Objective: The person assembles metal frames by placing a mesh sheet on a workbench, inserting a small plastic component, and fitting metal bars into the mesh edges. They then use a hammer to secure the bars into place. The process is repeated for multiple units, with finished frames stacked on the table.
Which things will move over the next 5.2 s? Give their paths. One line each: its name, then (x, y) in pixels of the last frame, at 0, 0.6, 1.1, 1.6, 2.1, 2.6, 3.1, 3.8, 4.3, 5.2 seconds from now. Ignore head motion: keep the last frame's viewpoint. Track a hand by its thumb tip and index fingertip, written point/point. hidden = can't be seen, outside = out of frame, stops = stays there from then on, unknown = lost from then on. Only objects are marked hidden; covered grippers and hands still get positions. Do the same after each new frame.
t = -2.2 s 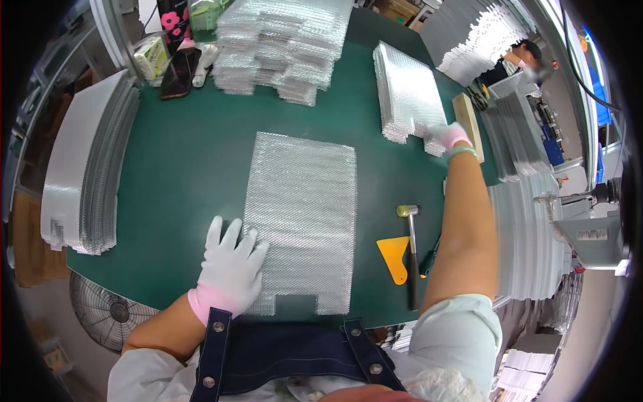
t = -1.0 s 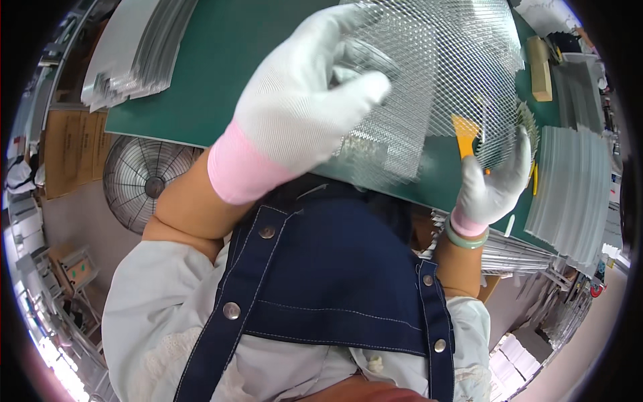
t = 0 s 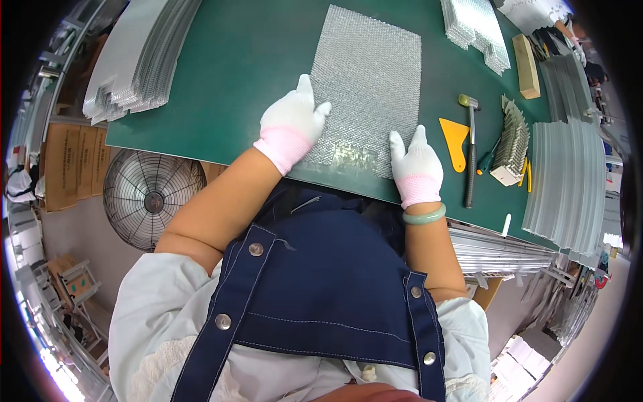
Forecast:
notched silver mesh sheet: (366, 90) (367, 97) (367, 93) (372, 126) (363, 127) (362, 112) (369, 115) (365, 128) stops
small grey plastic latch: hidden hidden hidden (501, 175) (513, 151) (400, 110) (420, 114) (414, 190) (409, 190) (361, 200)
left hand: (326, 106)/(300, 81) (333, 106)/(300, 101) (326, 125)/(310, 71) (330, 162)/(323, 118) (283, 120)/(271, 106) (327, 63)/(324, 66) (348, 101)/(325, 81) (325, 185)/(300, 195) (320, 180)/(292, 181) (329, 183)/(333, 184)
right hand: (393, 134)/(423, 130) (389, 135)/(421, 129) (397, 147)/(433, 124) (496, 180)/(507, 164) (524, 159)/(521, 156) (413, 103)/(417, 98) (436, 110)/(441, 104) (438, 183)/(425, 179) (429, 183)/(420, 180) (368, 211)/(362, 199)

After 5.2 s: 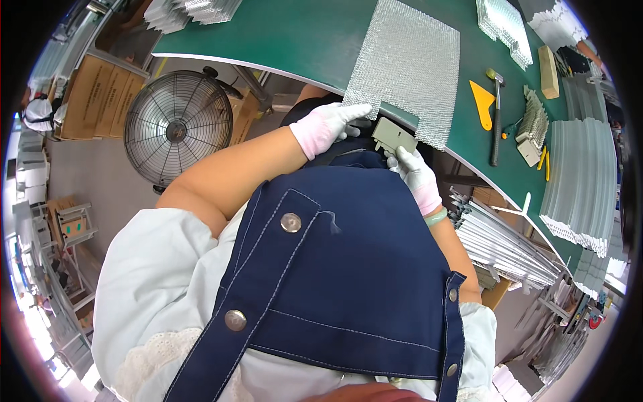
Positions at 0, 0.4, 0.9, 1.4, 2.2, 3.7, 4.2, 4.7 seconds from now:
notched silver mesh sheet: (408, 66) (408, 67) (406, 68) (406, 67) (422, 69) (418, 69) (415, 79) (417, 72)
small grey plastic latch: (394, 137) (390, 133) (390, 130) (390, 132) (399, 127) (408, 124) (405, 139) (402, 132)
left hand: (369, 107)/(369, 118) (371, 109)/(370, 118) (381, 128)/(377, 142) (379, 128)/(377, 146) (405, 85)/(422, 65) (415, 105)/(432, 83) (414, 118)/(430, 94) (398, 61)/(380, 31)
right hand: (400, 147)/(395, 138) (397, 142)/(392, 135) (417, 135)/(410, 134) (428, 138)/(416, 137) (393, 144)/(379, 153) (410, 125)/(388, 129) (406, 136)/(393, 136) (441, 158)/(441, 157)

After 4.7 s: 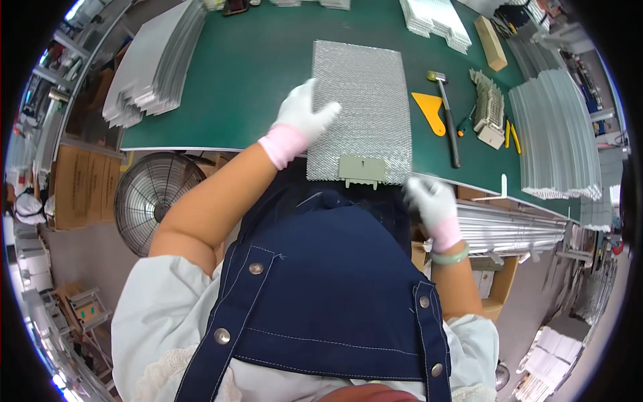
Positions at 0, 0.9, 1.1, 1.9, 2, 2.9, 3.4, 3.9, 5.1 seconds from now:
notched silver mesh sheet: (360, 109) (360, 94) (364, 89) stops
small grey plastic latch: (362, 169) (358, 153) (361, 143) (366, 136) stops
bendable metal frame bar: hidden hidden hidden (475, 244) (467, 234) (426, 218) (335, 228) (360, 168) (333, 198)
left hand: (339, 105)/(316, 77) (356, 112)/(352, 80) (359, 102)/(356, 72) (360, 114)/(381, 85) (359, 129)/(380, 98) (403, 247)/(426, 193) (295, 77)/(303, 94) (324, 128)/(314, 109) (288, 156)/(295, 151)
right hand: (404, 183)/(405, 180) (463, 151)/(471, 143) (483, 234)/(489, 249) (457, 241)/(457, 244) (453, 230)/(451, 233) (417, 217)/(398, 204) (481, 227)/(496, 207) (413, 140)/(413, 133) (387, 172)/(385, 168)

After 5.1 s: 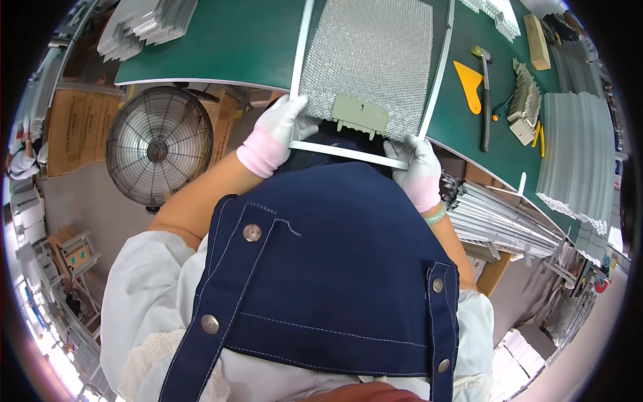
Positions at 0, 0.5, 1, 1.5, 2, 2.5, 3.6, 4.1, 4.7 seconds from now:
notched silver mesh sheet: (370, 60) (363, 69) (364, 72) (368, 77) (367, 76) (369, 82) (374, 71) (362, 45) (426, 24)
small grey plastic latch: (360, 115) (361, 124) (356, 127) (357, 130) (354, 130) (361, 137) (352, 143) (342, 161) (436, 166)
bendable metal frame bar: (348, 154) (354, 154) (352, 147) (351, 150) (349, 150) (352, 153) (341, 161) (336, 178) (438, 185)
left hand: (303, 100)/(311, 95) (311, 103)/(315, 93) (313, 102)/(320, 96) (314, 110)/(322, 101) (313, 101)/(318, 95) (322, 116)/(332, 109) (327, 71)/(331, 75) outside outside
right hand: (411, 136)/(410, 131) (413, 133)/(412, 132) (402, 134)/(402, 130) (408, 141)/(408, 133) (405, 134)/(400, 130) (407, 132)/(400, 128) (407, 145)/(397, 132) (407, 158)/(409, 122) (493, 148)/(490, 121)

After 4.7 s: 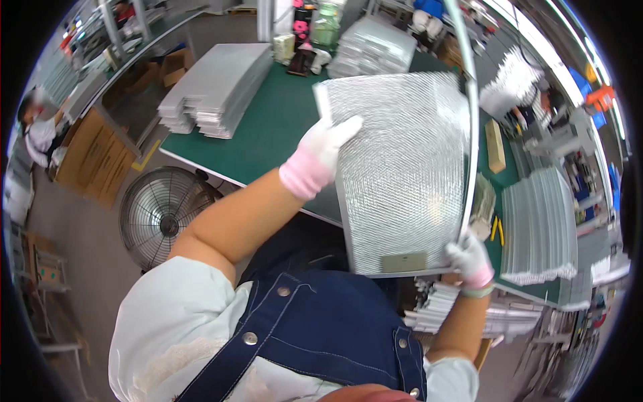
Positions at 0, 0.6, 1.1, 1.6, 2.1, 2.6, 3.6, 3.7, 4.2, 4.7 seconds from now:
notched silver mesh sheet: (400, 166) (383, 256) (353, 251) (350, 250) (354, 250) (348, 250) (353, 252) (347, 252) (340, 253) (335, 249)
small grey plastic latch: (403, 262) (433, 296) (433, 286) (430, 287) (432, 284) (428, 285) (431, 288) (427, 289) (423, 291) hidden
bendable metal frame bar: (405, 274) (442, 301) (439, 296) (435, 297) (438, 293) (432, 296) (434, 302) (431, 303) (427, 307) (425, 303)
left hand: (356, 119)/(368, 109) (370, 240)/(398, 217) (404, 221)/(399, 204) (411, 234)/(403, 214) (395, 210)/(378, 199) (373, 197)/(362, 183) (359, 191)/(349, 179) (353, 189)/(342, 182) (321, 183)/(315, 179) (324, 192)/(334, 162)
right hand: (446, 245)/(445, 228) (457, 260)/(446, 247) (430, 219)/(440, 223) (424, 228)/(437, 228) (426, 224)/(429, 226) (397, 204)/(412, 209) (390, 201)/(394, 200) (387, 203)/(390, 202) (375, 204)/(384, 208) (375, 202)/(385, 207)

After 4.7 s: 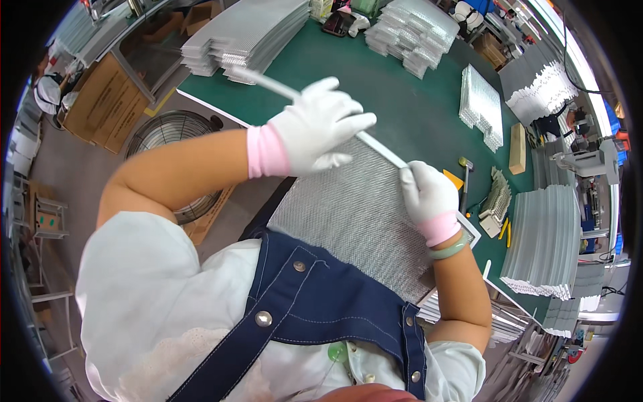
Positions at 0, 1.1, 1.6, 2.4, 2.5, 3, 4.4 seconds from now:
notched silver mesh sheet: (352, 213) (468, 179) (404, 244) (463, 130) (462, 124) (453, 121) (448, 116)
small grey plastic latch: hidden hidden (396, 175) (399, 170) (402, 165) (404, 158) (399, 154)
bendable metal frame bar: (437, 286) (412, 185) (398, 172) (393, 174) (397, 169) (399, 163) (395, 159)
yellow plastic scraper: (453, 181) (453, 181) (453, 181) (453, 181) (453, 181) (453, 181) (426, 181)
left hand: (355, 149)/(371, 119) (378, 168)/(383, 159) (364, 170)/(372, 163) (426, 112)/(434, 103) (467, 87)/(474, 76) (463, 67)/(469, 54) (468, 69)/(474, 59)
right hand: (402, 171)/(410, 179) (438, 199)/(440, 181) (416, 193)/(417, 187) (418, 189)/(423, 177) (418, 194)/(422, 178) (413, 232)/(435, 207) (439, 196)/(440, 185)

